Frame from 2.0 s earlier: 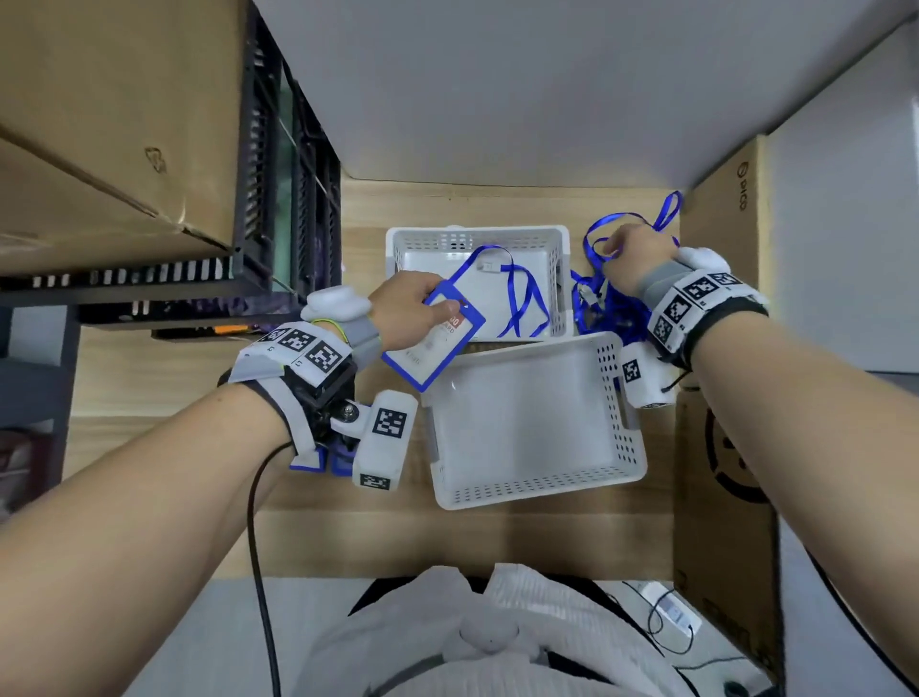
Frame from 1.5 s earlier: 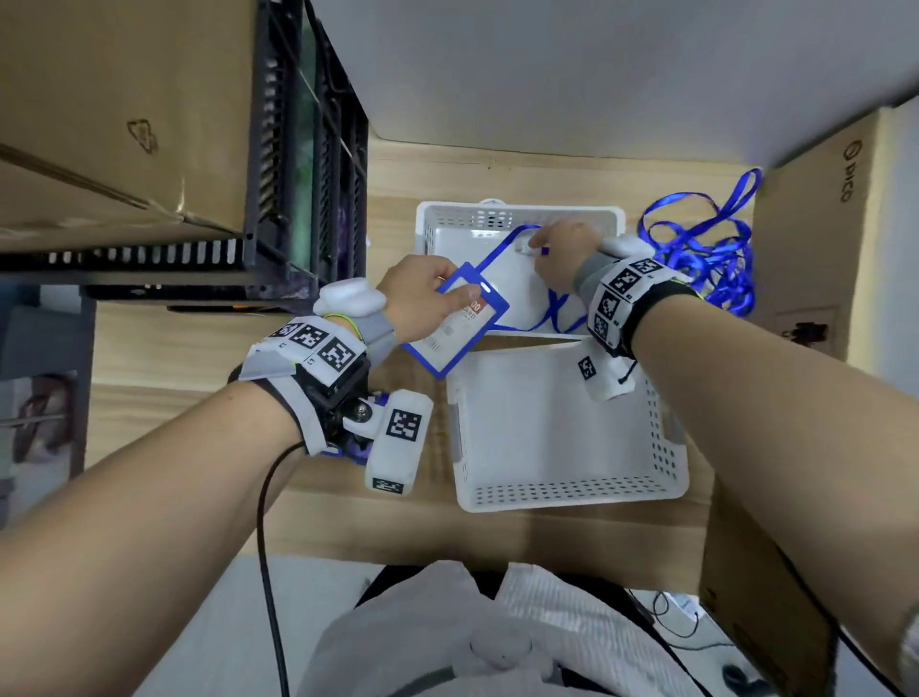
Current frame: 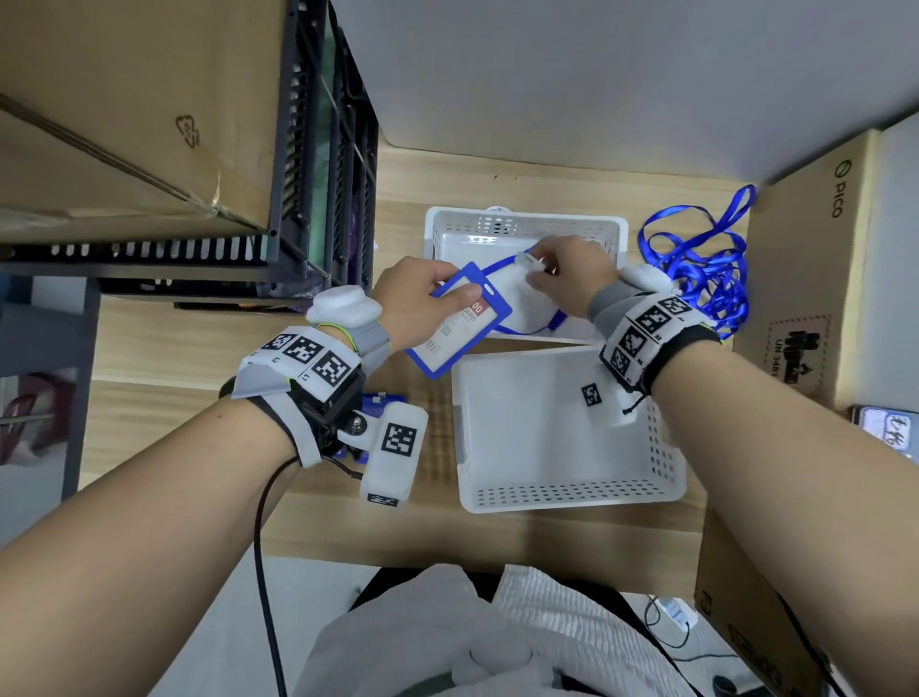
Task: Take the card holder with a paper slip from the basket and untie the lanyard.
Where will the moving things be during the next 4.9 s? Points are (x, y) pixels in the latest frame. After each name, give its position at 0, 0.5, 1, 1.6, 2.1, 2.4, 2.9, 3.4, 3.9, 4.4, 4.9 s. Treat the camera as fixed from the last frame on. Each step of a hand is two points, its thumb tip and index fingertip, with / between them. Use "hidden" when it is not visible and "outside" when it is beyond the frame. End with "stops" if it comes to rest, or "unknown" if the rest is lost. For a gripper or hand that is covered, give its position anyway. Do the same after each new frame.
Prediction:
blue card holder with paper slip: (458, 320) (463, 296) (472, 330) (468, 332) (487, 324) (491, 334) (478, 341) (482, 322) (460, 302) (446, 299) (443, 325)
blue lanyard with white clip: (534, 292) (593, 379) (674, 608) (649, 677) (653, 634) (660, 623) (653, 632) (651, 609) (603, 552) (571, 474) (579, 496)
left hand: (478, 285)/(471, 296) (488, 252)/(495, 256) (513, 288)/(524, 291) (499, 304)/(514, 294) (524, 284)/(534, 282) (527, 287)/(545, 281) (521, 301)/(541, 293) (519, 275)/(536, 274) (515, 249)/(506, 261) (497, 252)/(494, 251) (527, 266)/(494, 282)
right hand: (533, 269)/(534, 265) (535, 238)/(533, 246) (541, 309)/(544, 299) (527, 342)/(525, 306) (557, 324)/(539, 315) (569, 297)/(547, 293) (569, 288)/(566, 314) (571, 295)/(548, 295) (496, 275)/(533, 288) (528, 255)/(555, 261) (532, 257)/(546, 281)

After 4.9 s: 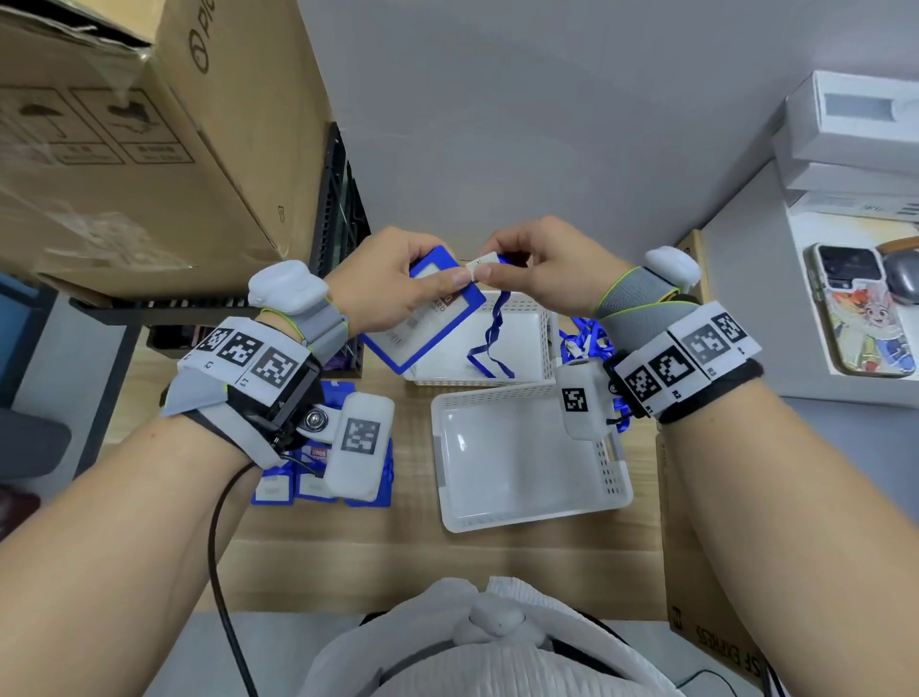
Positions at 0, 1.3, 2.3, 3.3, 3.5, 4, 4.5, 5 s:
blue card holder with paper slip: (427, 312) (442, 323) (440, 246) (470, 319) (471, 271) (436, 278) (461, 320) (475, 333)
blue lanyard with white clip: (494, 325) (531, 335) (463, 358) (465, 315) (464, 273) (439, 278) (475, 301) (487, 310)
left hand: (472, 271)/(456, 287) (472, 261)/(466, 288) (438, 225)/(456, 222) (491, 319)/(464, 312) (474, 263)/(447, 268) (437, 261)/(426, 252) (478, 313)/(487, 262) (486, 316)/(509, 306)
right hand: (475, 268)/(485, 283) (472, 247)/(473, 265) (460, 282)/(453, 305) (474, 292)/(484, 302) (503, 301)/(509, 309) (453, 289)/(466, 323) (495, 237)/(529, 271) (510, 230)/(523, 237)

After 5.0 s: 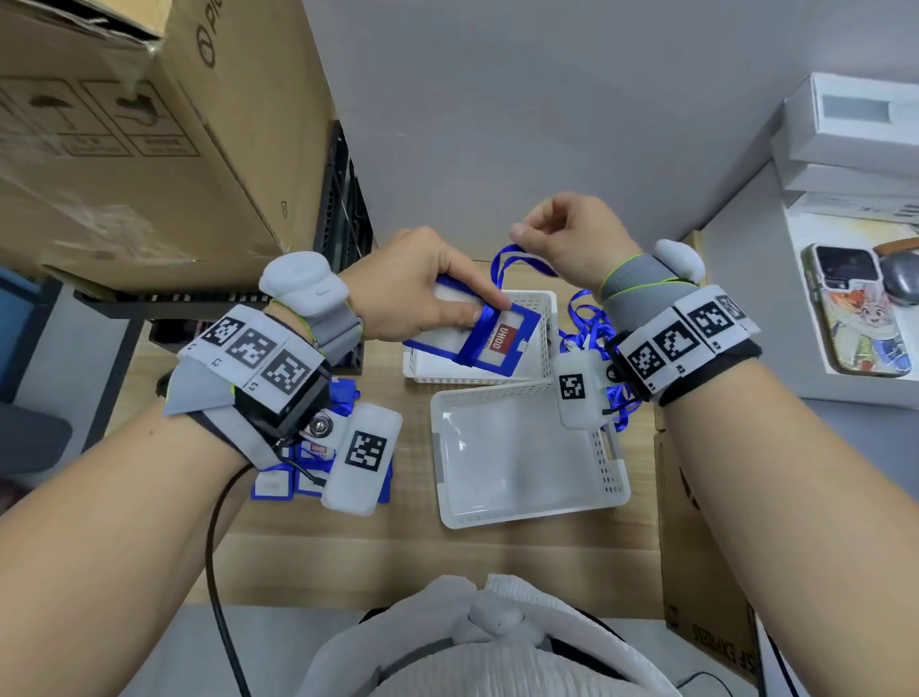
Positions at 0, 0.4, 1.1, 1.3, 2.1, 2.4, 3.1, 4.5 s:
blue card holder with paper slip: (474, 328) (475, 316) (442, 234) (429, 242) (449, 264) (454, 271) (447, 281) (455, 277)
blue lanyard with white clip: (487, 306) (477, 317) (450, 245) (434, 251) (444, 246) (454, 257) (453, 269) (456, 279)
left hand: (485, 311)/(508, 301) (482, 300)/(503, 274) (432, 220)/(430, 195) (414, 219)/(408, 205) (465, 262)/(447, 244) (448, 272)/(447, 248) (459, 281)/(435, 255) (461, 264)/(428, 254)
right hand: (510, 227)/(523, 234) (486, 288)/(463, 266) (471, 292)/(463, 312) (449, 302)/(453, 318) (455, 280)/(446, 268) (463, 273)/(475, 250) (454, 290)/(468, 285) (457, 271)/(454, 249)

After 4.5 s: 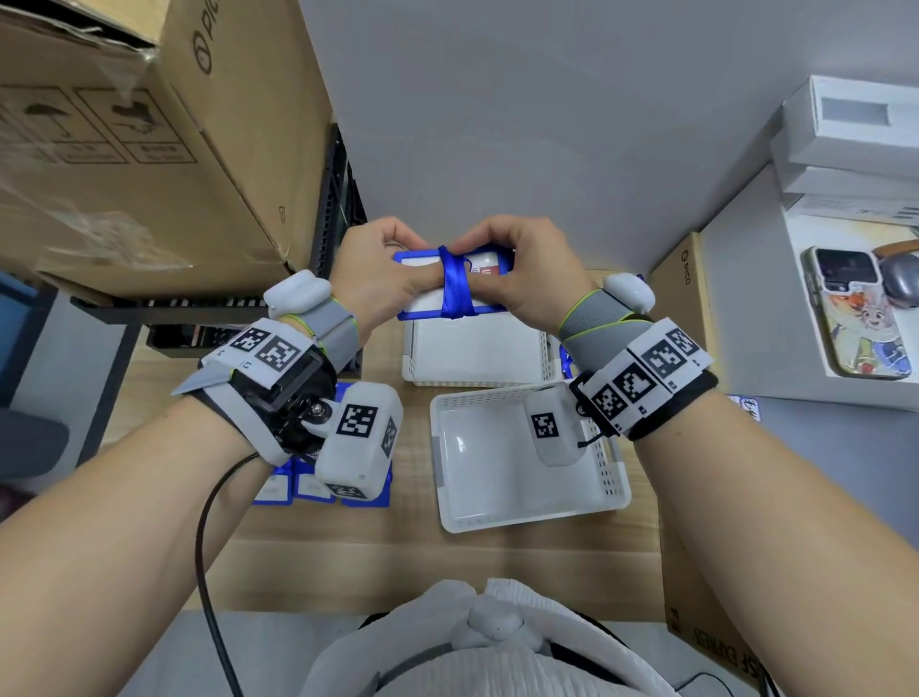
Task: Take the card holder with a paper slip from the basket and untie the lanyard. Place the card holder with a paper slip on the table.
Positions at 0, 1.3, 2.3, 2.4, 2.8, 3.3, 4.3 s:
blue card holder with paper slip: (454, 282) (458, 320) (461, 400) (472, 420) (463, 439) (456, 434) (455, 416)
blue lanyard with white clip: (455, 283) (458, 320) (461, 393) (472, 412) (462, 434) (455, 430) hidden
white perforated plastic basket: (530, 457) (530, 457) (530, 457) (530, 457) (521, 446) stops
blue card holder wrapped in lanyard: (313, 483) (313, 483) (313, 483) (313, 483) (313, 483) (313, 483) (296, 473)
plain blue card holder wrapped in lanyard: (375, 491) (375, 491) (375, 491) (375, 491) (375, 491) (375, 491) (312, 475)
left hand: (460, 269)/(427, 258) (465, 310)/(464, 283) (448, 407)/(436, 392) (446, 428)/(426, 412) (450, 457)/(431, 401) (443, 449)/(429, 393) (309, 453)/(321, 437)
right hand: (457, 275)/(453, 253) (461, 320)/(470, 306) (480, 396)/(484, 382) (489, 411)/(491, 396) (472, 429)/(474, 420) (461, 423)/(468, 420) (377, 453)/(381, 451)

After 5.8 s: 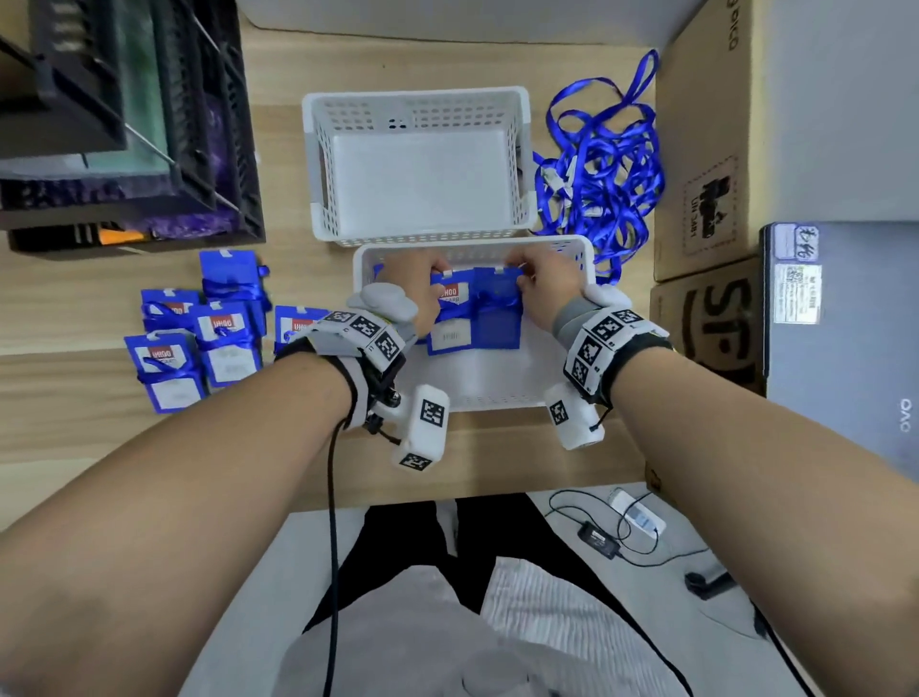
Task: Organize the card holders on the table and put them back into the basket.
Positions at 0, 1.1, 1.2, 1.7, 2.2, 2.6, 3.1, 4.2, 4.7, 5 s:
blue card holder wrapped in lanyard: (300, 329) (300, 329) (300, 329) (300, 329) (300, 329) (300, 329) (295, 356) (554, 296) (511, 304) (411, 349)
left hand: (428, 285)/(443, 269) (449, 366)/(455, 336) (448, 362)/(450, 339) (436, 343)/(437, 339) (429, 332)/(434, 327) (260, 297)/(275, 283) (284, 383)/(277, 346) (441, 330)/(453, 309) (416, 310)/(430, 295) (367, 302)/(353, 294)
right hand: (527, 279)/(511, 262) (518, 290)/(524, 272) (514, 291)/(521, 274) (525, 293)/(530, 275) (534, 286)/(550, 273) (352, 266)/(357, 262) (318, 323)/(323, 321) (567, 301)/(570, 300) (534, 300)/(536, 306) (427, 334)/(440, 340)

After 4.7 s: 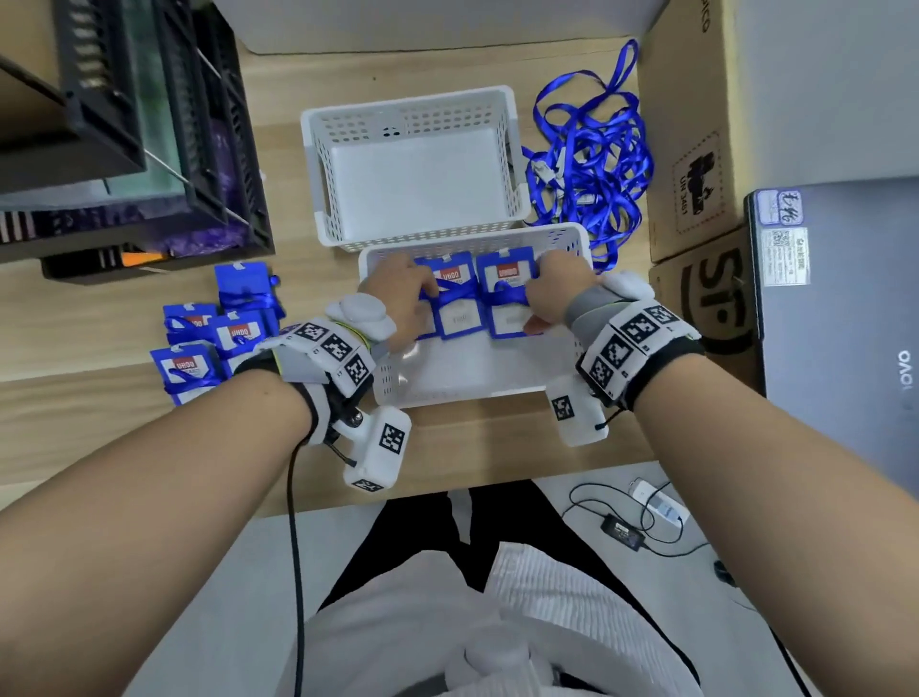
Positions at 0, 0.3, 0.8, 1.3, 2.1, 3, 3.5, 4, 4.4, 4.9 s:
blue card holder wrapped in lanyard: (510, 292) (418, 342) (413, 354) (418, 367) stops
blue card holder wrapped in lanyard: (243, 339) (243, 339) (243, 339) (243, 339) (228, 357) (367, 274) (469, 340) (468, 350) stops
blue card holder wrapped in lanyard: (188, 372) (188, 372) (188, 372) (188, 372) (193, 379) (310, 296) (419, 319) (468, 308) (518, 328) (515, 333)
left hand: (419, 304)/(432, 290) (373, 300)/(359, 294) (365, 310)/(357, 314) (363, 311)/(354, 318) (185, 391)/(174, 382) (298, 315)/(303, 286) (407, 334)/(406, 310) (458, 326)/(459, 308) (451, 341)/(468, 307) (442, 331)/(464, 316)
right hand: (532, 287)/(534, 292) (432, 328)/(444, 332) (429, 356)/(454, 347) (421, 319)/(452, 334) (248, 356)/(255, 354) (405, 277)/(413, 271) (488, 339)/(500, 338) (480, 275)/(488, 289) (533, 309)/(539, 313) (523, 320)/(544, 313)

